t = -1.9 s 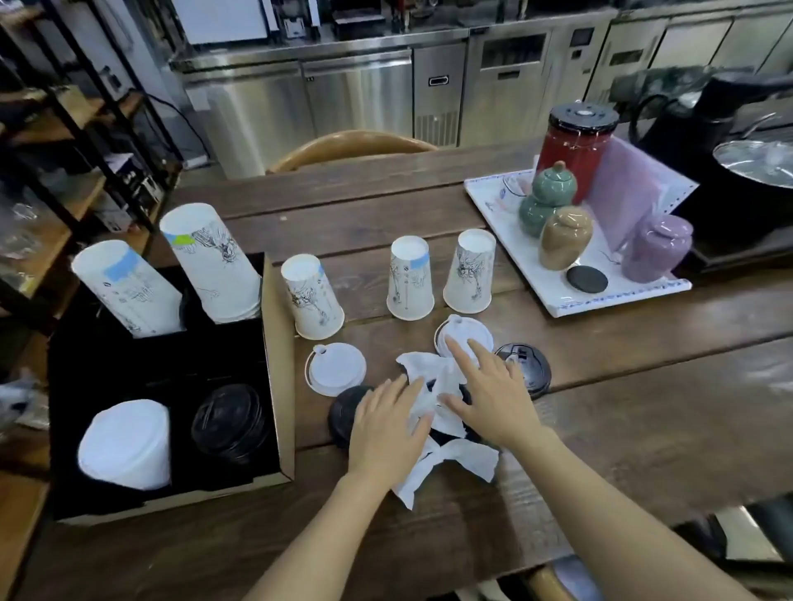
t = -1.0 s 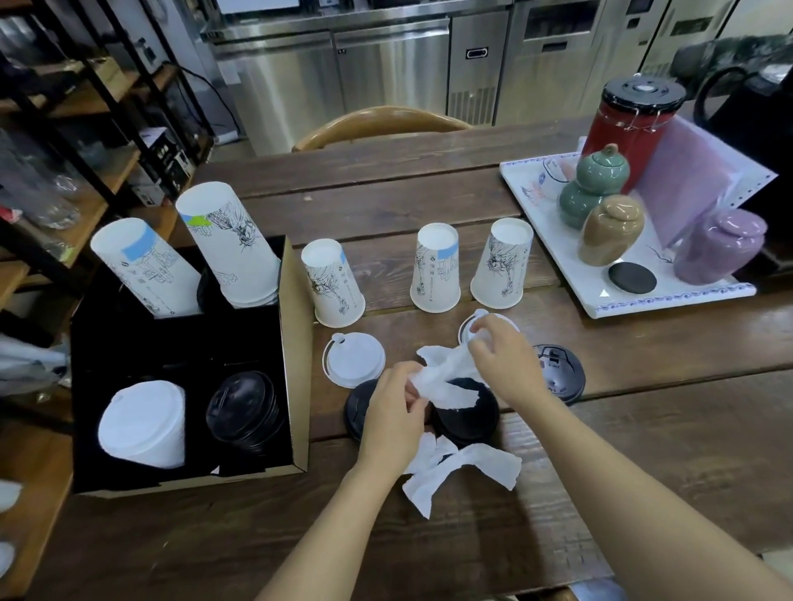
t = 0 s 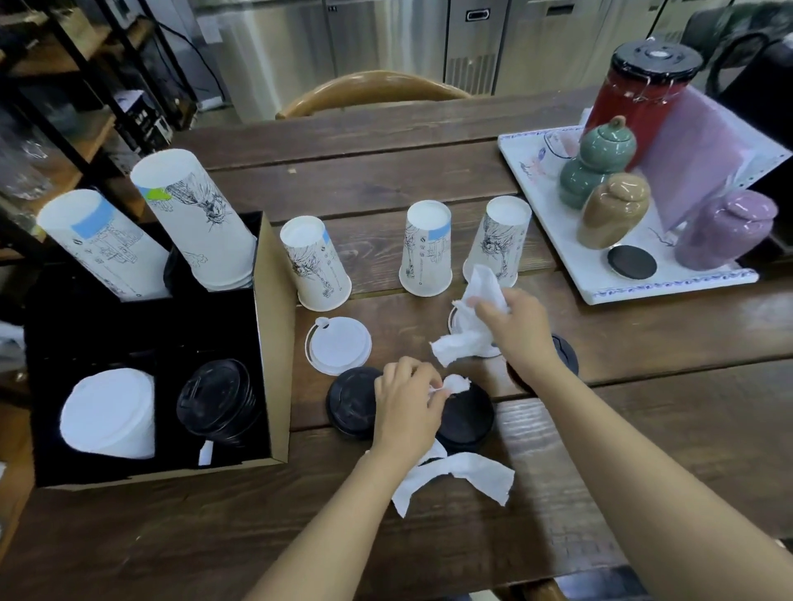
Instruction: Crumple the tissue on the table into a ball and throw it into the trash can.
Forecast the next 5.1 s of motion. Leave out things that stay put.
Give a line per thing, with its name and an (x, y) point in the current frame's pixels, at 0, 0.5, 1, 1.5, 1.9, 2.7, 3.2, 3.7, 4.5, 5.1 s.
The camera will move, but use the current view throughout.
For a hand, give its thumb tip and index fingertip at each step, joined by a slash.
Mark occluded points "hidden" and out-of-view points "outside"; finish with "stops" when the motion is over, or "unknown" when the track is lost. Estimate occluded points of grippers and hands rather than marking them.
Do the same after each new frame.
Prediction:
large white tissue: (473, 320) (534, 462) (539, 519) (495, 535) (468, 508) outside outside outside outside hidden
white tissue strip: (455, 470) (455, 470) (455, 470) (426, 475) (418, 475) outside outside outside outside hidden
small white tissue scrap: (434, 451) (434, 451) (421, 467) (391, 444) (348, 440) outside outside hidden hidden hidden
black cup lid: (466, 415) (459, 415) (471, 438) (481, 424) stops
left hand: (445, 380)/(437, 380) (413, 401)/(400, 405) (428, 465)/(404, 450) (386, 438)/(383, 442) (364, 411)/(366, 396) outside outside outside outside outside
right hand: (475, 301)/(489, 323) (464, 406)/(488, 410) (457, 484)/(480, 441) (455, 476)/(463, 475) (442, 419)/(406, 427) outside outside outside outside outside

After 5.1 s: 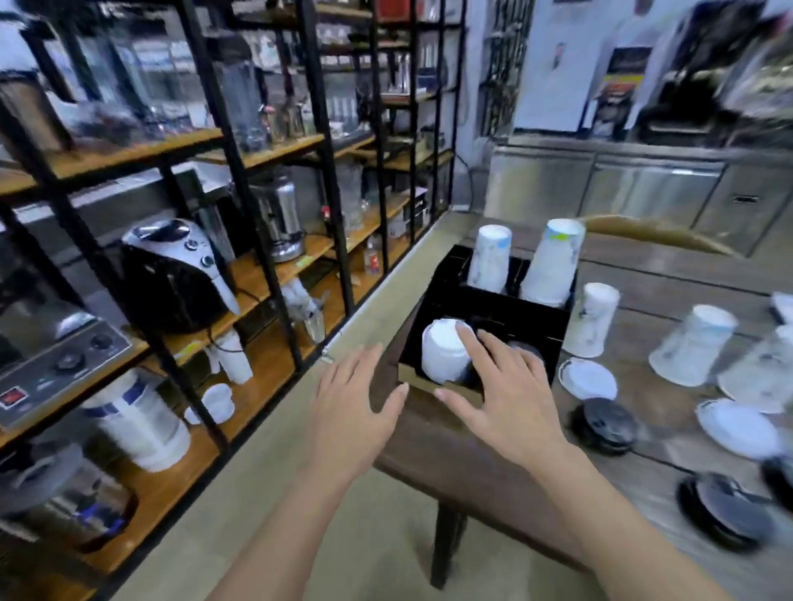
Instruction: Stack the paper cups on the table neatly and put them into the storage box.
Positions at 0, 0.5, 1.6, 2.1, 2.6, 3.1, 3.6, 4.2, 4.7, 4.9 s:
printed paper cup: (691, 346) (691, 346) (691, 350) (763, 286) outside (781, 378) (768, 381) (727, 372) (777, 330) (755, 287)
printed paper cup: (591, 320) (591, 320) (591, 320) (591, 320) (591, 320) (591, 320) (608, 337) (646, 343) (663, 345) (663, 350)
left hand: (407, 379)/(381, 339) (651, 326)/(626, 290) (718, 324)/(711, 308) (789, 230)/(791, 219) outside outside (636, 283)/(619, 265) (678, 331)/(669, 302) (697, 340)/(665, 300) (695, 357)/(669, 323)
right hand: (439, 386)/(459, 329) (685, 339)/(708, 297) (696, 325)/(727, 308) (778, 255)/outside outside (771, 367)/outside (757, 371)/outside (713, 375)/(750, 354) (751, 319)/outside (739, 286)/(776, 270)

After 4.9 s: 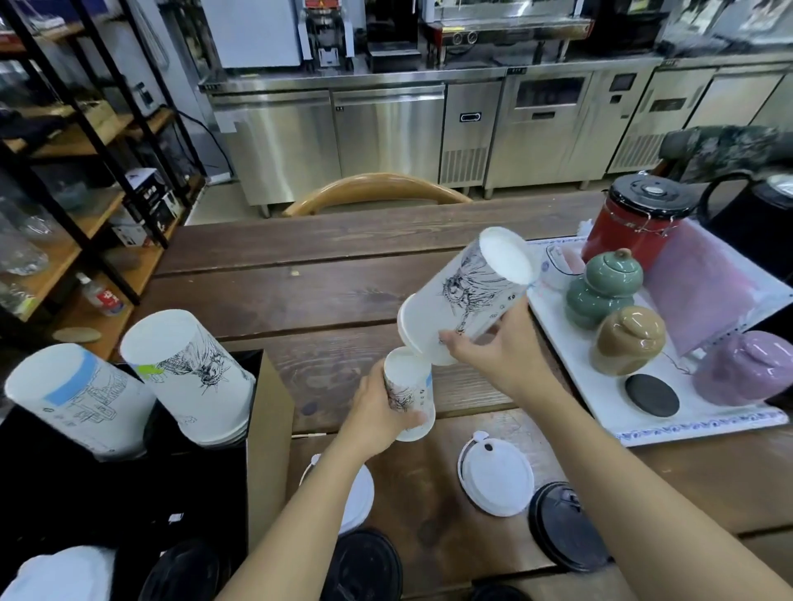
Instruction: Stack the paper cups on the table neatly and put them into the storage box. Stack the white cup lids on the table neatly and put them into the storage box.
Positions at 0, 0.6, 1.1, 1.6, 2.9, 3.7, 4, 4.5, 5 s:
printed paper cup: (466, 295) (411, 388) (402, 386) (340, 225) (181, 361) stops
white cup lid: (352, 494) (352, 494) (352, 494) (352, 494) (352, 494) (352, 494) (332, 490) (391, 462) (504, 472)
left hand: (431, 420)/(401, 365) (373, 375)/(378, 376) (371, 381)/(387, 385) (269, 222)/(291, 266) (112, 373)/(155, 385) (341, 506)/(299, 464) (344, 511)/(323, 466) (375, 466)/(359, 442) (490, 469)/(485, 462)
right hand: (437, 338)/(472, 286) (400, 424)/(417, 367) (392, 435)/(409, 377) (312, 316)/(338, 217) (195, 422)/(218, 346) (327, 486)/(366, 423) (331, 507)/(353, 455) (428, 455)/(414, 435) (529, 454)/(525, 457)

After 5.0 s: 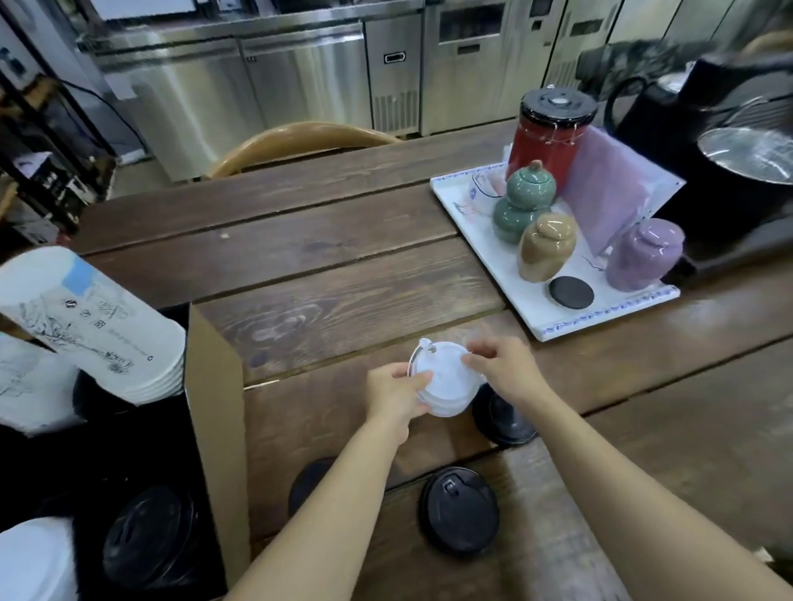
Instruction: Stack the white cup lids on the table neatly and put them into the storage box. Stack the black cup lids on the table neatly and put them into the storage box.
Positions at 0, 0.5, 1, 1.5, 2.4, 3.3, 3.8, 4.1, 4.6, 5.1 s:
white cup lid: (442, 373) (442, 383) (431, 376) (310, 387) outside (26, 551) (15, 560) stops
black cup lid: (311, 483) (311, 483) (311, 483) (311, 483) (311, 483) (311, 483) (311, 483) (311, 483) (335, 493) (421, 433)
left hand: (431, 375)/(427, 370) (431, 383)/(429, 379) (428, 385)/(409, 363) (285, 394)/(270, 387) outside outside (44, 526)/(34, 491) (293, 512)/(258, 466) (319, 521)/(289, 469) (385, 456)/(369, 434)
right hand: (465, 356)/(462, 360) (464, 367)/(472, 384) (444, 363)/(450, 357) (327, 360)/(342, 363) outside (29, 512)/(39, 506) (158, 431)/(170, 411) (311, 465)/(341, 405) (341, 486)/(363, 430) (432, 432)/(450, 422)

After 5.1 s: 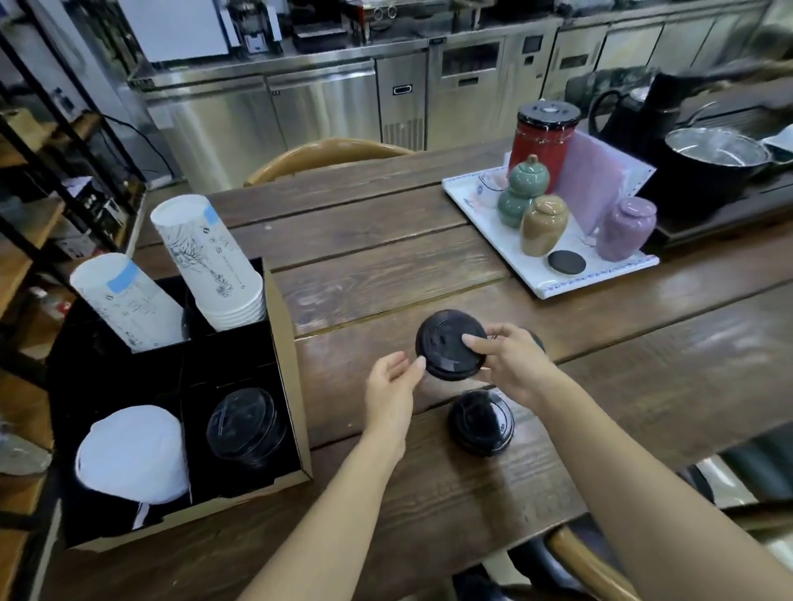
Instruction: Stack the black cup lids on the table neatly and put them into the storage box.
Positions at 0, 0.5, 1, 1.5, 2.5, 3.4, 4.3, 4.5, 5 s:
black cup lid: (451, 343) (526, 367) (490, 351) (477, 381) (473, 381) (512, 326) (520, 337) (504, 328) (357, 291)
black cup lid: (481, 423) (483, 407) (479, 414) (479, 414) (474, 413) hidden hidden hidden hidden
black cup lid: (534, 342) (534, 342) (534, 342) (534, 342) (534, 342) (534, 342) (520, 367) (504, 358) hidden
left hand: (423, 361)/(408, 353) (505, 428)/(447, 377) (478, 357)/(464, 357) (453, 377)/(453, 374) (449, 377)/(446, 380) (499, 322)/(475, 320) (516, 338)/(506, 339) (498, 329)/(483, 327) (353, 287)/(341, 292)
right hand: (459, 344)/(473, 336) (535, 370)/(532, 363) (501, 358)/(492, 359) (490, 385)/(506, 404) (484, 369)/(485, 369) (520, 323)/(518, 323) (522, 337)/(528, 336) (507, 325)/(514, 321) (370, 282)/(376, 275)

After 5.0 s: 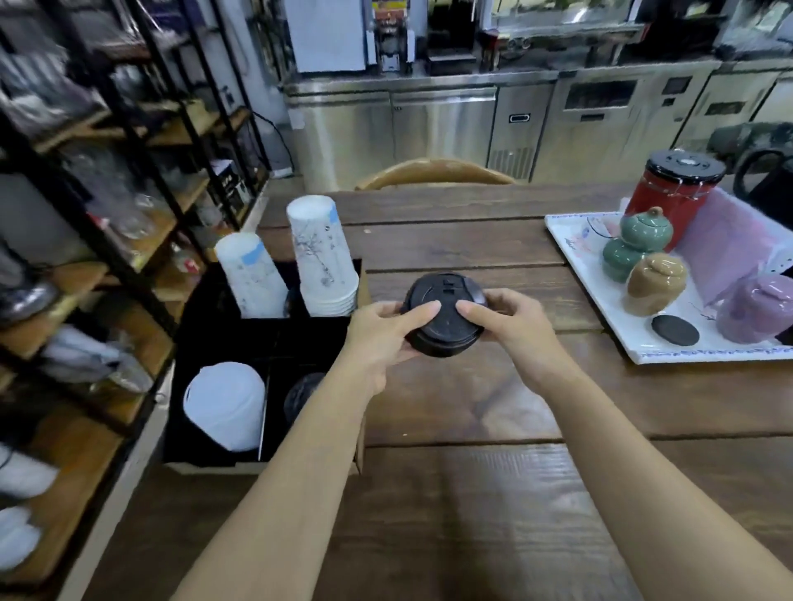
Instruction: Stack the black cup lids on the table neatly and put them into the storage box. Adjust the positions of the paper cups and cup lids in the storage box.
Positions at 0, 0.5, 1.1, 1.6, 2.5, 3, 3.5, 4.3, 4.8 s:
black cup lid: (442, 311) (293, 363) (298, 391) (306, 388) stops
short stack of paper cups: (253, 276) (253, 276) (253, 276) (253, 276) (253, 276) (253, 276) (253, 276) (248, 269) (235, 270)
left hand: (439, 306)/(425, 308) (290, 362)/(294, 375) (289, 393)/(291, 402) (292, 383)/(296, 392) (267, 223)/(257, 212) (287, 224)/(294, 213) (183, 237)/(198, 236) (205, 243)/(239, 264) (219, 283)/(221, 281)
right hand: (455, 305)/(461, 299) (304, 347)/(313, 342) (299, 371)/(313, 372) (312, 366)/(337, 365) (318, 292)/(352, 234) (306, 257)/(299, 209) (285, 296)/(269, 268) (216, 311)/(269, 257) (264, 305)/(272, 280)

